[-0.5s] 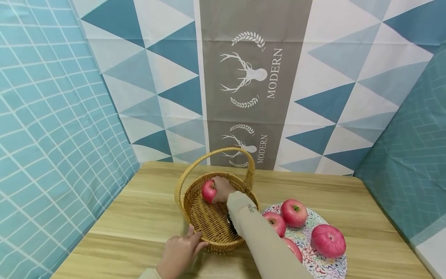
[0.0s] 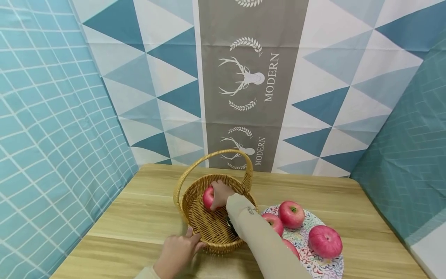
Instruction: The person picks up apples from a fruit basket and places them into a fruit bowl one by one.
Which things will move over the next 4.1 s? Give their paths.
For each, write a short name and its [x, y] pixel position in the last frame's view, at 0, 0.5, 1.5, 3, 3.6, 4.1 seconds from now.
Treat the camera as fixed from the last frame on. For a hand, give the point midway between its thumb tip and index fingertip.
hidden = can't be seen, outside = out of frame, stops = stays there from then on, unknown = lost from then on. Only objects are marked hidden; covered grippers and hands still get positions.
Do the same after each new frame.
red apple: [211, 198] [214, 197] [224, 202] [240, 217] [259, 221] [278, 228]
right hand: [206, 199] [209, 197] [219, 204] [235, 219] [254, 224] [273, 231]

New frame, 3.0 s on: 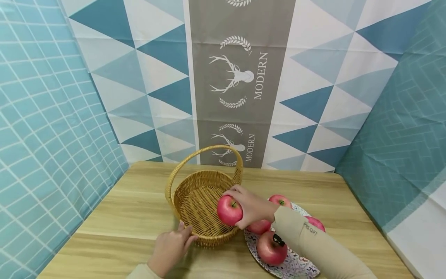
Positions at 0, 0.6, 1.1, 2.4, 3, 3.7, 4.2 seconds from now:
red apple: [230, 210] [249, 213] [266, 219] [301, 244] [301, 258] [300, 258] [300, 254]
right hand: [226, 212] [243, 216] [262, 223] [295, 249] [294, 264] [294, 263] [294, 257]

